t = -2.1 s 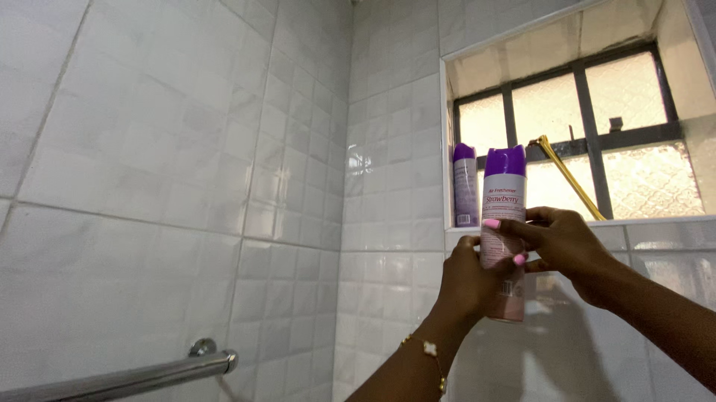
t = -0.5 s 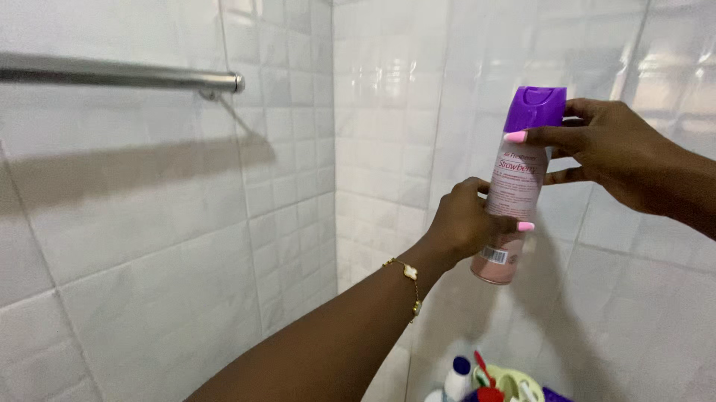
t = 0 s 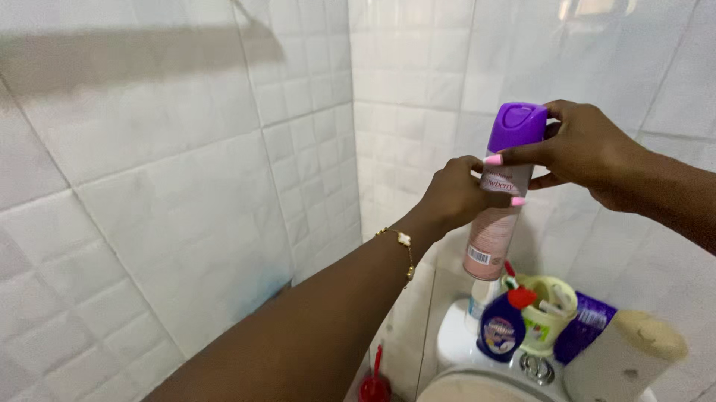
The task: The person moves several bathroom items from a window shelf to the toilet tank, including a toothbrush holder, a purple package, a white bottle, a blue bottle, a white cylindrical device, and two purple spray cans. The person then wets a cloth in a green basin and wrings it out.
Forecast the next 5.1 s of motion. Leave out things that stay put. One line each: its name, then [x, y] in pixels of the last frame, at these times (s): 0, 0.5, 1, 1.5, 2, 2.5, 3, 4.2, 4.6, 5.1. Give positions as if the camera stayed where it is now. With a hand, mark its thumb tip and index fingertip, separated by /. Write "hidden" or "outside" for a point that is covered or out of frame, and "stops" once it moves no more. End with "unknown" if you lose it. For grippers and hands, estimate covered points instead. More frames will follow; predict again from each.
pink strawberry air freshener can: [502, 193] [461, 261] [454, 287] [461, 294] [464, 300] [472, 305] [476, 302] [463, 294] [463, 294] hidden
white bottle with dark blue cap: [481, 297] [481, 297] [481, 297] [489, 304] [492, 304] [498, 298] [498, 296] [489, 281] [489, 281] hidden
left hand: [518, 205]/[489, 177] [482, 269]/[456, 238] [473, 292]/[449, 264] [476, 302]/[452, 273] [479, 311]/[458, 283] [488, 316]/[468, 288] [495, 315]/[471, 287] [468, 241]/[448, 238] [426, 125]/[461, 137] outside
right hand: [496, 160]/[529, 125] [454, 245]/[477, 207] [482, 273]/[479, 241] [489, 286]/[481, 264] [494, 290]/[492, 275] [498, 283]/[497, 273] [499, 286]/[491, 263] [523, 236]/[513, 225] [562, 86]/[525, 115] outside

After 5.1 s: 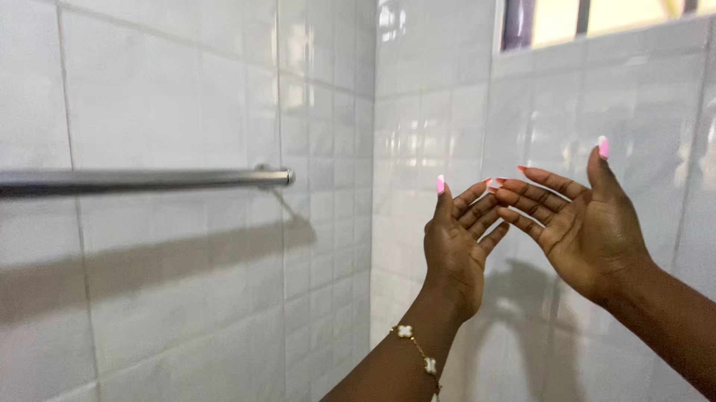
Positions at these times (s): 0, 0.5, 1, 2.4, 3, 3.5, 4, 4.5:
purple lavender air freshener can: [517, 22] [517, 22] [517, 22] [500, 50] [504, 50] [508, 55] [517, 50] [525, 39]
left hand: [438, 182]/[490, 185] [465, 75]/[509, 81] [477, 52]/[504, 58] [517, 37]/[493, 67] [506, 26]/[491, 63] [507, 33]/[495, 67] [506, 27]/[517, 58] [516, 18]/[501, 64]
right hand: [604, 149]/[527, 174] [647, 7]/[554, 62] outside/[546, 37] [518, 43]/[521, 61] [512, 36]/[502, 65] [512, 44]/[499, 77] [510, 57]/[509, 75] [520, 68]/[529, 70]

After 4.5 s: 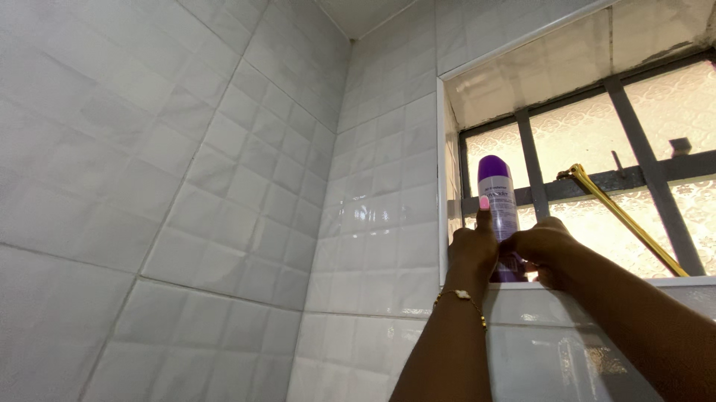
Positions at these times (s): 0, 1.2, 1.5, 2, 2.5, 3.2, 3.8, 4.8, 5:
purple lavender air freshener can: [500, 218] [504, 191] [500, 186] [521, 203] [507, 221] outside hidden hidden hidden
left hand: [484, 197]/[478, 241] [480, 204]/[489, 237] [471, 210]/[489, 237] [488, 247]/[497, 262] [530, 308]/[510, 311] outside unknown
right hand: [501, 248]/[512, 251] [492, 210]/[504, 217] [489, 212]/[504, 212] [504, 224]/[514, 229] [504, 266]/[537, 253] outside/[609, 384] outside unknown

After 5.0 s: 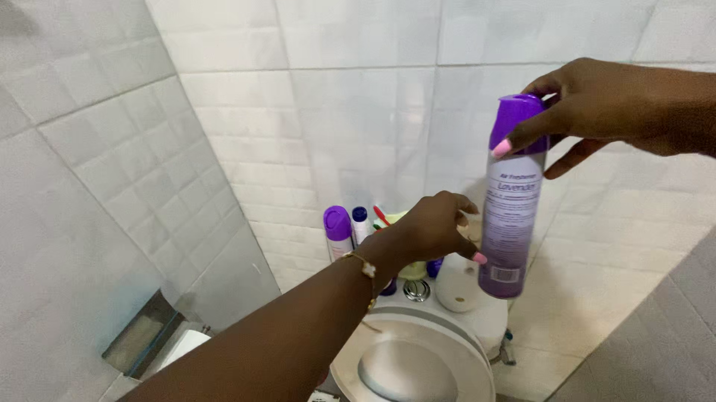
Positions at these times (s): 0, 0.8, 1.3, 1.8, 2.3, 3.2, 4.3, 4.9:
purple lavender air freshener can: [512, 201] [543, 265] [513, 266] [508, 268] [506, 266] [508, 266] [508, 209] [508, 209]
white cylindrical dispenser device: [460, 279] [467, 277] [472, 279] [471, 277] [469, 277] [467, 279] [460, 214] [460, 214]
left hand: [478, 264]/[470, 213] [478, 289]/[466, 232] [488, 282]/[469, 228] [485, 264]/[464, 226] [478, 263]/[459, 228] [491, 267]/[464, 228] [502, 223]/[470, 183] [449, 36]/[470, 52]
right hand: [496, 152]/[510, 135] [543, 250]/[552, 217] [518, 257]/[520, 232] [511, 265]/[512, 240] [505, 260]/[503, 235] [501, 255]/[520, 219] [534, 187]/[542, 210] outside/[519, 29]

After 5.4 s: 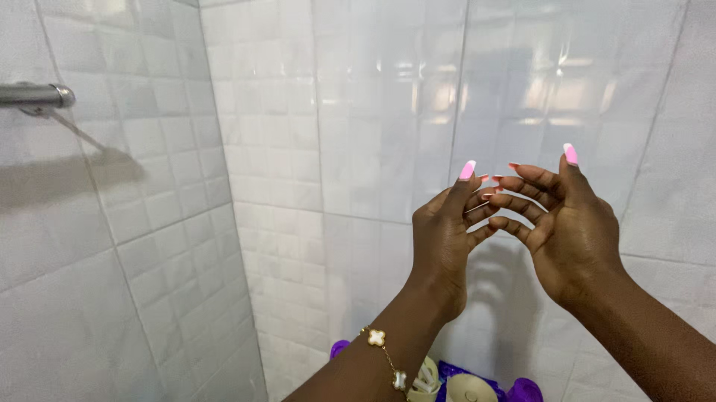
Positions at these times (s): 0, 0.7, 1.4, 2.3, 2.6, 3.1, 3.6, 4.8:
left hand: [468, 172]/[491, 186] outside/[580, 8] unknown
right hand: [574, 152]/[516, 171] outside unknown

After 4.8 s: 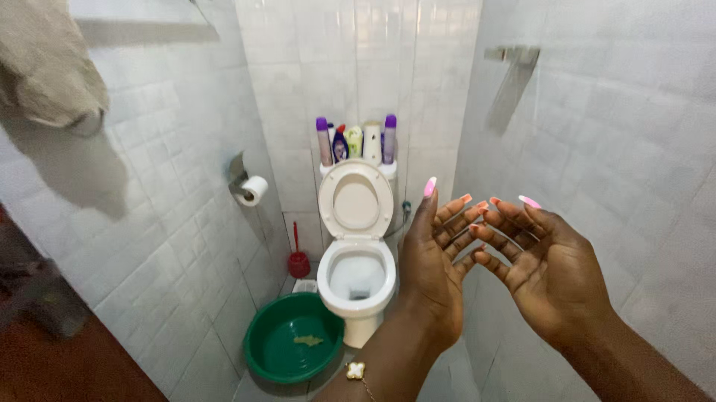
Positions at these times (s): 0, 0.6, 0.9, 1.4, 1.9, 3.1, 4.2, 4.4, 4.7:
left hand: [425, 192]/[467, 201] [405, 278]/[437, 285] [393, 340]/[421, 347] [380, 392]/outside [380, 398]/outside outside outside outside outside
right hand: [532, 203]/[501, 206] [476, 296]/[461, 286] [456, 379]/[444, 371] outside outside outside outside outside outside

